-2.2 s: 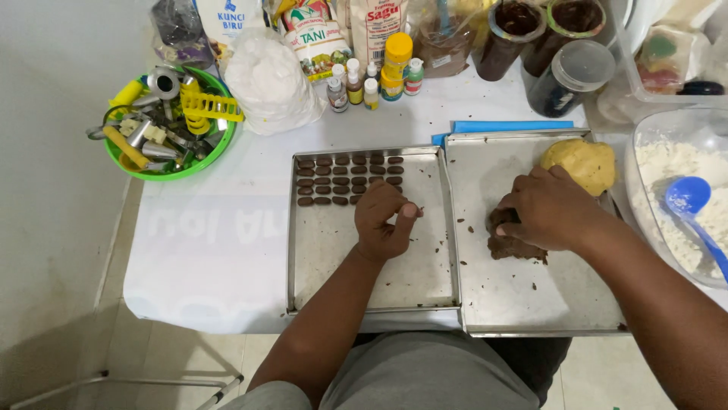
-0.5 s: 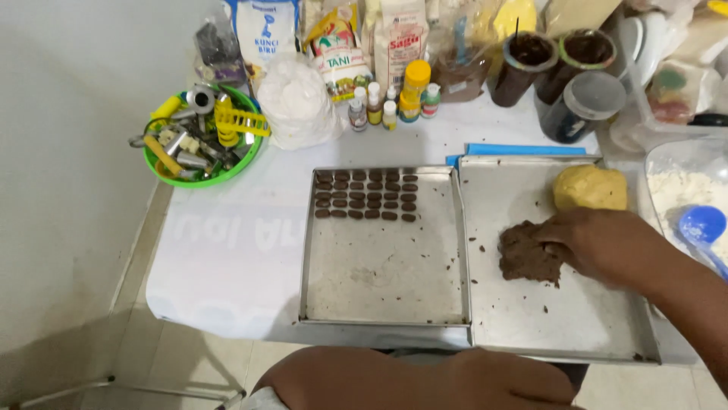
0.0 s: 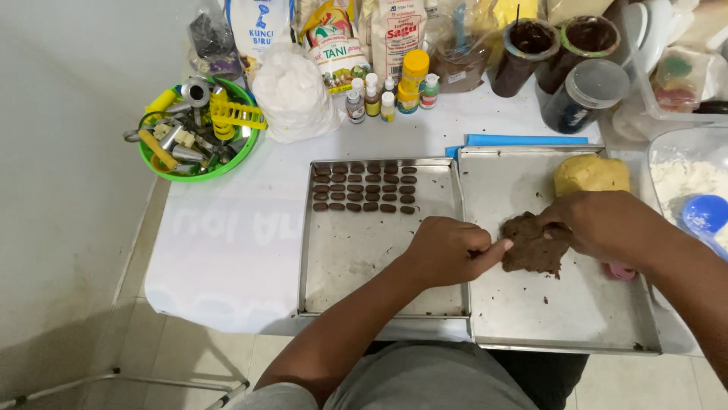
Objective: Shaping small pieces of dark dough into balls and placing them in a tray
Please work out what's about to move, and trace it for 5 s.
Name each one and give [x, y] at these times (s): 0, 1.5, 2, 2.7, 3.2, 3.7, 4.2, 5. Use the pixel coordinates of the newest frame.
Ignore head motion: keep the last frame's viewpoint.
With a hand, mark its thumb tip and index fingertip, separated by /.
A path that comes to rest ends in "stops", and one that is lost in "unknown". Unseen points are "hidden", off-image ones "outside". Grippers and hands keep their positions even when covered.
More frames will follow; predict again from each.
left hand: [507, 245]/[464, 264] [401, 179]/[452, 173] [382, 188]/[444, 170] [357, 183]/[415, 156] [364, 186]/[420, 161] [357, 188]/[414, 159] [366, 185]/[424, 161] [352, 187]/[410, 158]
right hand: [554, 234]/[539, 228] [412, 253]/[418, 201] [404, 285]/[396, 231] [420, 275]/[406, 236] [412, 283]/[400, 240] [425, 262]/[416, 220] [414, 280]/[402, 235] [415, 268]/[408, 225]

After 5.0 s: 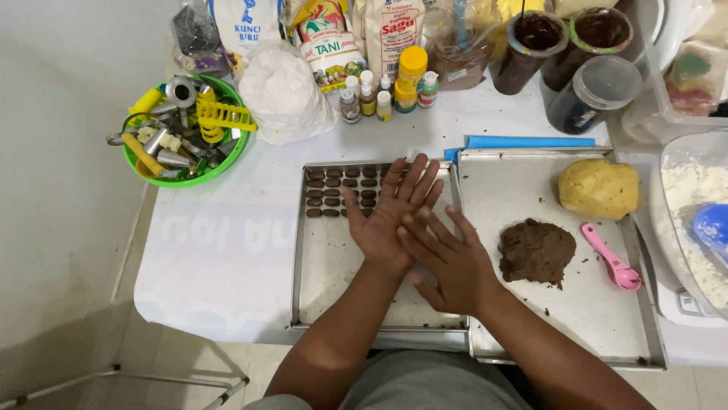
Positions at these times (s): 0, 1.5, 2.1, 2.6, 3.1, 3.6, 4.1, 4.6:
small dark dough piece: hidden [402, 226] [403, 231] [404, 229] [406, 226] [420, 237] [420, 232] [412, 225]
left hand: [341, 190]/[401, 159] [346, 186]/[406, 154] [347, 186]/[413, 153] [349, 185]/[411, 156] [346, 186]/[411, 157] [400, 177]/[456, 184] [361, 186]/[435, 162] [350, 191]/[408, 154]
right hand: [406, 275]/[399, 231] [415, 262]/[408, 225] [417, 260]/[408, 222] [410, 263]/[402, 226] [417, 247]/[413, 214] [423, 243]/[415, 222] [417, 237]/[421, 226] [411, 227]/[413, 217]

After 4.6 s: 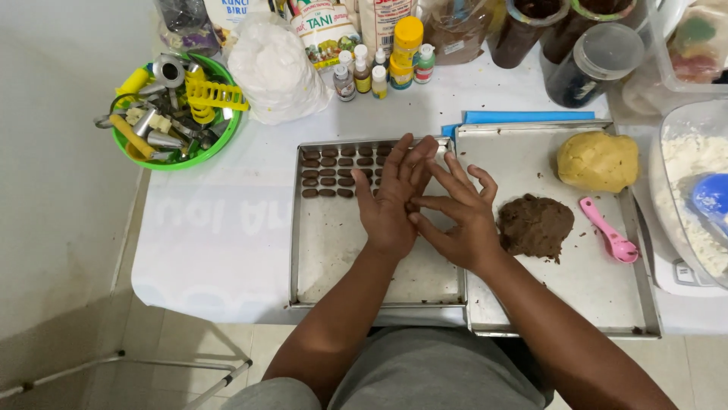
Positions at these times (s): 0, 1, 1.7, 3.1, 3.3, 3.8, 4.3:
small dark dough piece: [413, 207] [413, 152] [411, 152] [420, 151] stops
small dark dough piece: hidden hidden hidden hidden hidden [567, 238] [582, 243]
left hand: [348, 173]/[408, 134] [287, 184]/[318, 147] [304, 171]/[338, 150] [320, 169]/[356, 160] [319, 169]/[356, 161] [322, 169]/[360, 161] [332, 170]/[373, 162]
right hand: [412, 210]/[414, 199] [421, 154]/[419, 148] [421, 153]/[418, 148] [557, 233]/[560, 220] [563, 238]/[566, 226] [571, 242]/[568, 229] [576, 257]/[584, 240]

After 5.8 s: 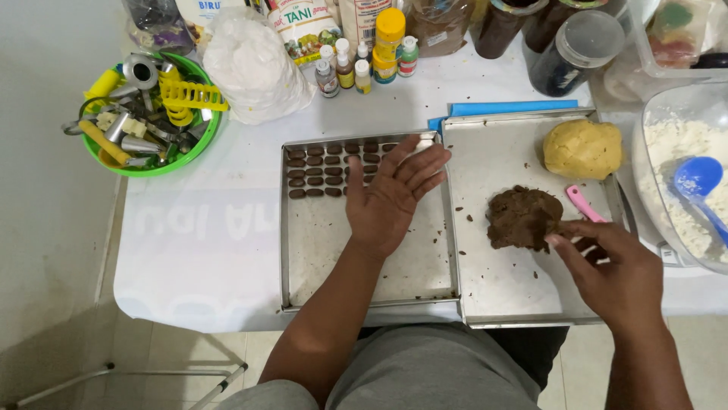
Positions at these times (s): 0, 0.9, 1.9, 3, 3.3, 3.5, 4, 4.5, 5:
small dark dough piece: [553, 229] [466, 197] [514, 193] [456, 181] [453, 189] [457, 189] hidden hidden hidden
left hand: [354, 161]/[420, 139] [459, 192]/[460, 181] [469, 222]/[472, 242] [438, 179]/[452, 160] [448, 190]/[449, 171] [451, 186]/[456, 174] [389, 159]/[443, 144] [331, 163]/[394, 123] [319, 162]/[381, 118]
right hand: [552, 240]/[559, 229] [467, 198]/[466, 184] [518, 197]/[521, 183] [457, 188]/[462, 171] [452, 194]/[456, 177] [454, 193]/[458, 178] [433, 201]/[432, 192] [410, 239]/[401, 204] [420, 240]/[407, 217]

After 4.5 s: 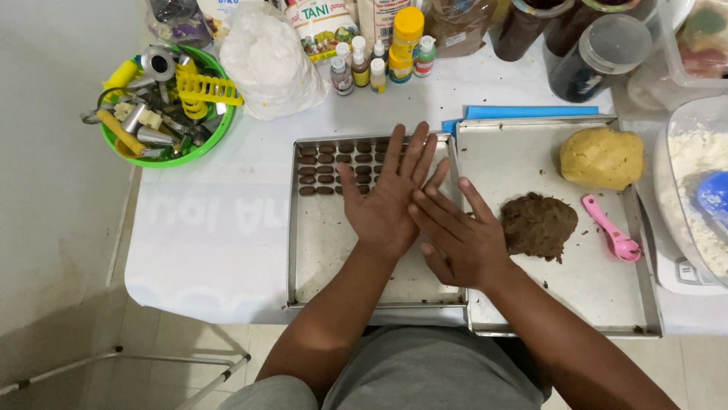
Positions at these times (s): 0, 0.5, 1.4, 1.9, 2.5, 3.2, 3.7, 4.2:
small dark dough piece: hidden hidden hidden hidden hidden [442, 199] [463, 200] [462, 200]
left hand: [339, 164]/[405, 125] [328, 163]/[392, 120] [327, 169]/[391, 122] [331, 169]/[396, 124] [315, 171]/[380, 118] [375, 164]/[433, 140] [459, 199]/[465, 188] [463, 199]/[466, 191]
right hand: [416, 244]/[408, 208] [427, 245]/[414, 221] [410, 262]/[396, 224] [399, 263]/[386, 223] [412, 237]/[407, 194] [433, 204]/[446, 188] [457, 196]/[463, 191] [457, 196]/[461, 186]

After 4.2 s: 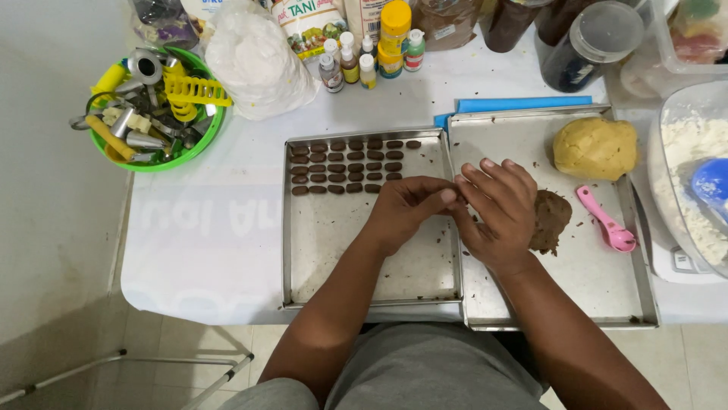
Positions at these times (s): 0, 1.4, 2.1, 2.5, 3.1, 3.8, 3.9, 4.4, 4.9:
small dark dough piece: [456, 195] hidden hidden hidden [418, 187] [421, 211] [420, 211] [426, 216] [421, 207]
left hand: [457, 193]/[460, 185] [412, 158]/[453, 161] [339, 161]/[402, 126] [338, 160]/[403, 126] [342, 159]/[409, 127] [377, 155]/[433, 146] [384, 156]/[440, 151] [393, 158]/[450, 156] [355, 165]/[419, 135]
right hand: [451, 191]/[455, 181] [442, 196]/[442, 183] [405, 227]/[403, 183] [417, 218]/[417, 176] [425, 212]/[422, 172] [416, 221]/[410, 189] [419, 221]/[413, 192] [421, 222]/[420, 199] [413, 211]/[422, 200]

